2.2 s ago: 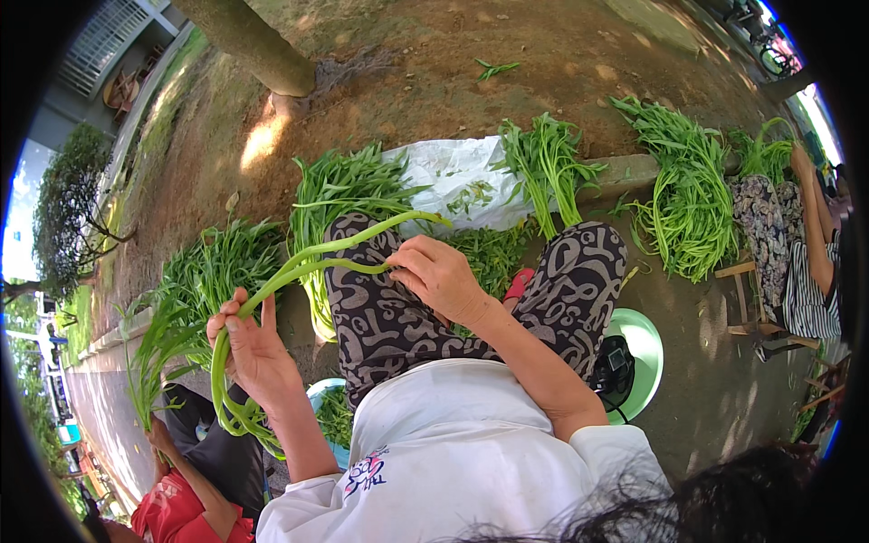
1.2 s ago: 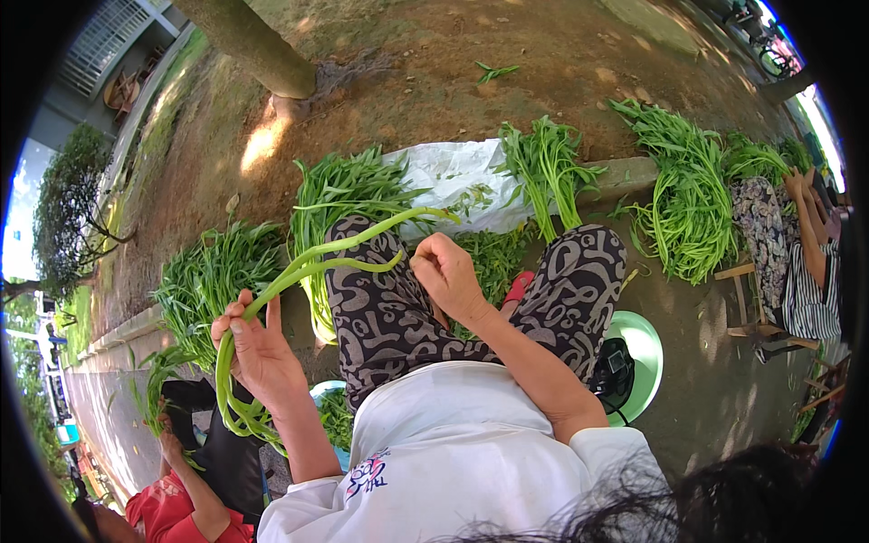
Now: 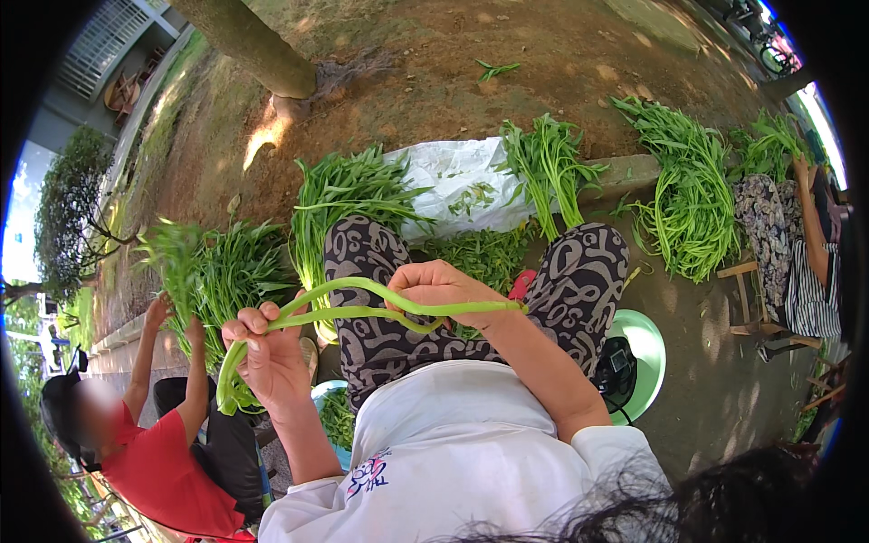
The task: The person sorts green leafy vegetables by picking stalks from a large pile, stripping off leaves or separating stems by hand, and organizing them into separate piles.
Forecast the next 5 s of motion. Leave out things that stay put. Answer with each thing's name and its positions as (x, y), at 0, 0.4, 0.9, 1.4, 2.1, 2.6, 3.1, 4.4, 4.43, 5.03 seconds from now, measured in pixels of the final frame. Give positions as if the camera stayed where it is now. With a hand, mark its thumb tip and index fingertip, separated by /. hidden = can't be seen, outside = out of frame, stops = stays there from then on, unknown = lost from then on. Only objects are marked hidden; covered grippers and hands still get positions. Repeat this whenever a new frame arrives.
bunch of long curved water spinach stalks: (272, 320) (261, 313) (301, 299) (321, 211) (546, 129) (558, 184) (548, 185) hidden hidden hidden
left hand: (256, 346)/(245, 337) (257, 327)/(249, 319) (326, 294)/(320, 281) (322, 204)/(330, 185) (418, 233)/(422, 219) (416, 242)/(424, 238) (433, 238)/(438, 234) (312, 216)/(314, 206) (312, 216)/(314, 207) (321, 222)/(316, 208)
right hand: (399, 296)/(394, 307) (516, 184)/(504, 189) (375, 292)/(364, 271) (378, 224)/(367, 222) (562, 137)/(563, 129) (578, 206)/(579, 196) (556, 206)/(561, 199) (446, 204)/(442, 201) stops

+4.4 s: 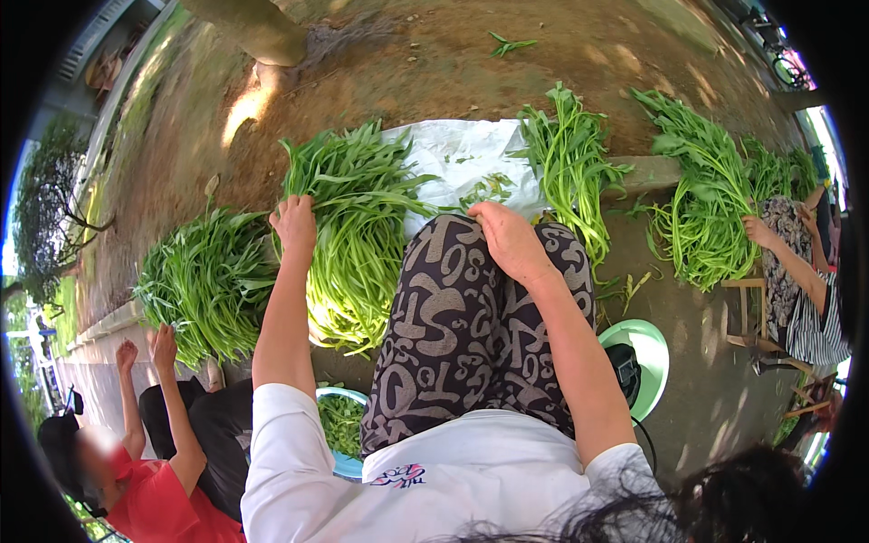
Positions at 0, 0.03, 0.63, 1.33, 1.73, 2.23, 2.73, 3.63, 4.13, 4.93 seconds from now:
bunch of leafy water spinach stalks: hidden hidden hidden (269, 249) (299, 262) (298, 266) (292, 261) (233, 252) (176, 253) (465, 209)
left hand: (305, 213)/(307, 201) (305, 213)/(307, 202) (317, 222)/(310, 204) (277, 299)/(283, 300) (314, 311)/(302, 301) (320, 307)/(303, 301) (305, 301)/(299, 299) (261, 303)/(260, 298) (207, 310)/(222, 278) (478, 286)/(449, 266)
right hand: (483, 219)/(477, 213) (483, 220)/(476, 213) (482, 216)/(476, 212) (484, 216)/(477, 210) (488, 218)/(481, 211) (487, 216)/(480, 210) (484, 220)/(479, 214) (479, 221)/(471, 217) (476, 228)/(473, 223) (455, 276)/(442, 244)

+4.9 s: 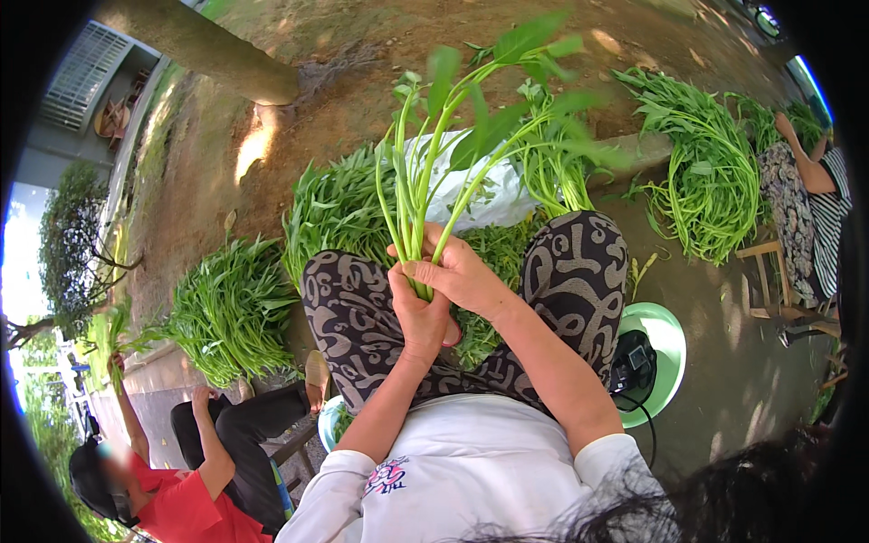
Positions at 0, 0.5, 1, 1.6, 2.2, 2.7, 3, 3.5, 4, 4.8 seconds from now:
bunch of leafy water spinach stalks: (418, 206) (446, 203) (457, 205) (467, 211) (462, 214) (453, 216) (452, 216) (430, 222) (425, 216) (417, 214)
left hand: (445, 275)/(416, 259) (443, 292)/(456, 273) (429, 301)/(437, 274) (452, 309)/(446, 284) (479, 295)/(480, 299) (469, 291)/(472, 286) (465, 291)/(467, 274) (455, 284)/(456, 263) (455, 283)/(456, 266) (456, 269)/(450, 254)
right hand: (408, 263)/(399, 239) (444, 252)/(420, 232) (451, 251)/(425, 235) (450, 258)/(439, 234) (450, 269)/(441, 245) (458, 251)/(442, 234) (458, 250)/(445, 229) (456, 255)/(447, 246) (452, 253)/(458, 234) (455, 254)/(465, 246)

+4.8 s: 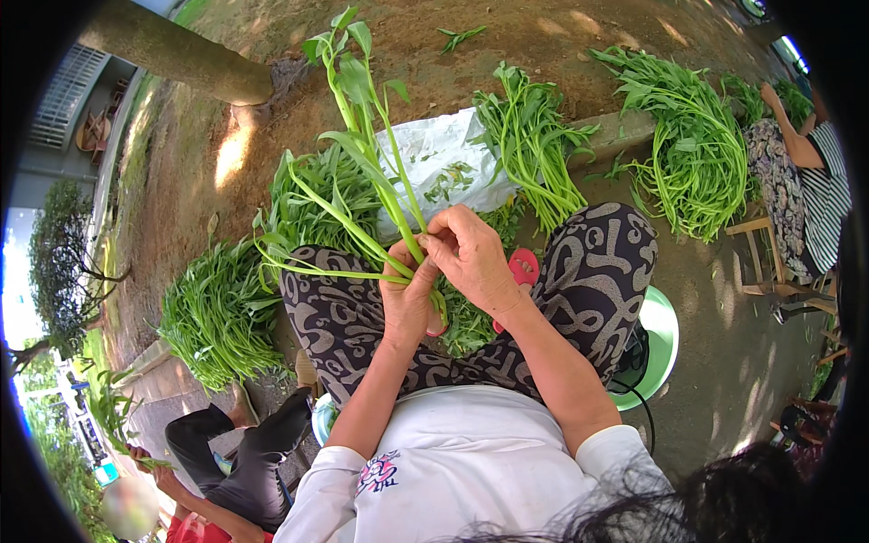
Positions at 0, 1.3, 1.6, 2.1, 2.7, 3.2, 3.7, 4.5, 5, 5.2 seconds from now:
bunch of leafy water spinach stalks: (390, 204) (423, 183) (429, 182) (425, 195) (410, 199) (413, 199) (411, 195) (427, 197) stops
left hand: (433, 257)/(426, 243) (462, 241)/(445, 231) (464, 240)/(448, 229) (453, 237)/(444, 222) (448, 239)/(437, 224) (451, 241)/(440, 226) (435, 236)/(435, 229) (429, 237)/(435, 212) (453, 235)/(438, 212) (463, 242)/(454, 217)
right hand: (430, 242)/(440, 233) (431, 218)/(446, 216) (437, 216)/(447, 217) (472, 190)/(480, 188) (439, 222)/(449, 219) (444, 219)/(457, 220) (422, 240)/(427, 231) (430, 248)/(430, 237) (463, 201)/(485, 210) (448, 210)/(455, 205)

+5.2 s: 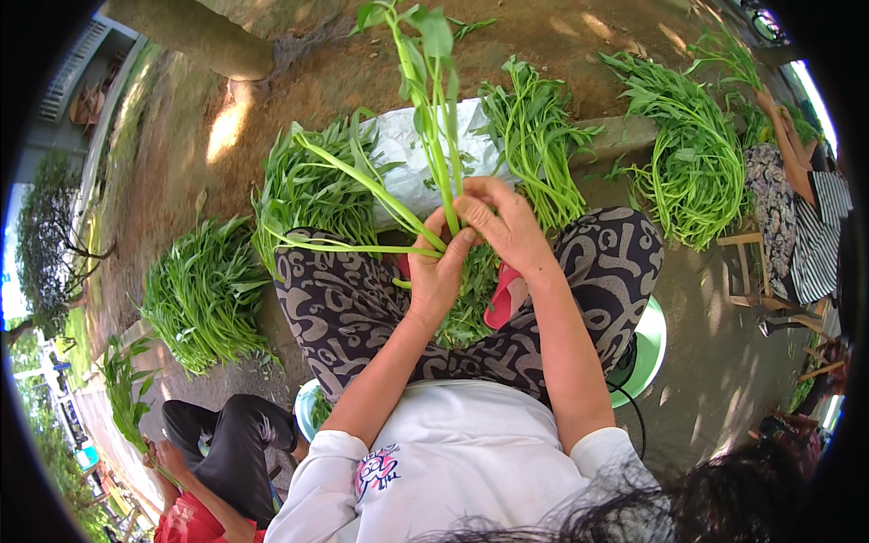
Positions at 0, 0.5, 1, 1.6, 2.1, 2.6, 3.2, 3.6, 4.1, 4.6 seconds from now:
bunch of leafy water spinach stalks: (440, 176) (439, 181) (409, 164) (355, 184) (378, 181) (332, 190) (340, 188) (342, 186) (338, 183) (336, 198)
left hand: (471, 232)/(462, 206) (478, 271)/(472, 253) (441, 260)/(440, 232) (386, 210)/(377, 194) (398, 218)/(403, 191) (328, 179)/(325, 162) (333, 177)/(332, 159) (327, 169)/(330, 148) (326, 169)/(324, 148) (320, 188)/(312, 165)
right hand: (462, 198)/(465, 194) (441, 225)/(435, 221) (433, 232)/(434, 221) (406, 266)/(416, 226) (411, 265)/(409, 255) (438, 225)/(431, 210) (447, 213)/(436, 211) (441, 225)/(432, 225) (439, 230)/(440, 225) (459, 205)/(468, 204)

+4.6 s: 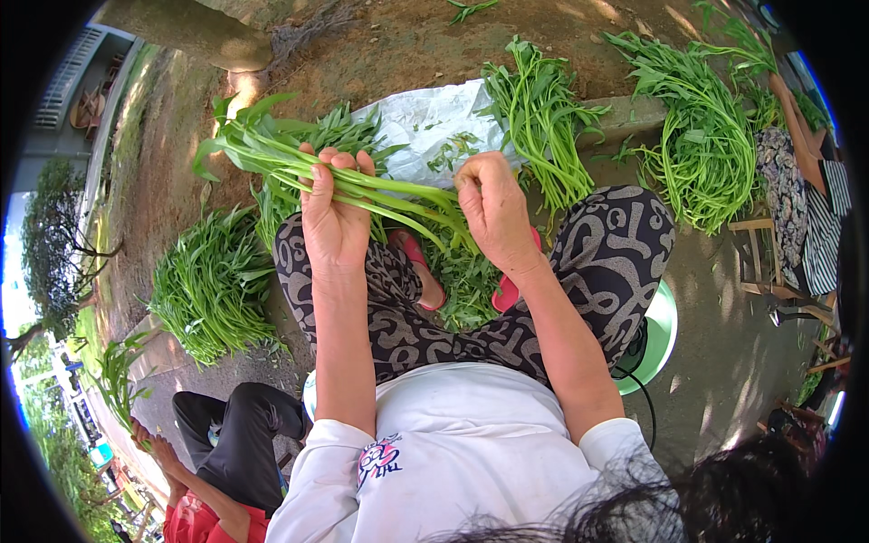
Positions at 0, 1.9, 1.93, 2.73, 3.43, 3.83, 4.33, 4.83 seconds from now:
bunch of leafy water spinach stalks: (333, 181) (315, 196) (316, 196) (313, 191) (324, 188) (325, 188) (326, 190) (312, 192)
left hand: (316, 171)/(307, 149) (319, 213)/(307, 175) (321, 213)/(309, 175) (324, 200)/(310, 168) (349, 200)/(331, 167) (327, 199)/(316, 165) (325, 197)/(317, 168) (291, 196)/(282, 173)
right hand: (460, 184)/(468, 182) (437, 222)/(434, 213) (436, 226)/(432, 216) (449, 223)/(456, 223) (419, 230)/(408, 232) (410, 244)/(401, 251) (411, 240)/(410, 256) (431, 225)/(428, 231)

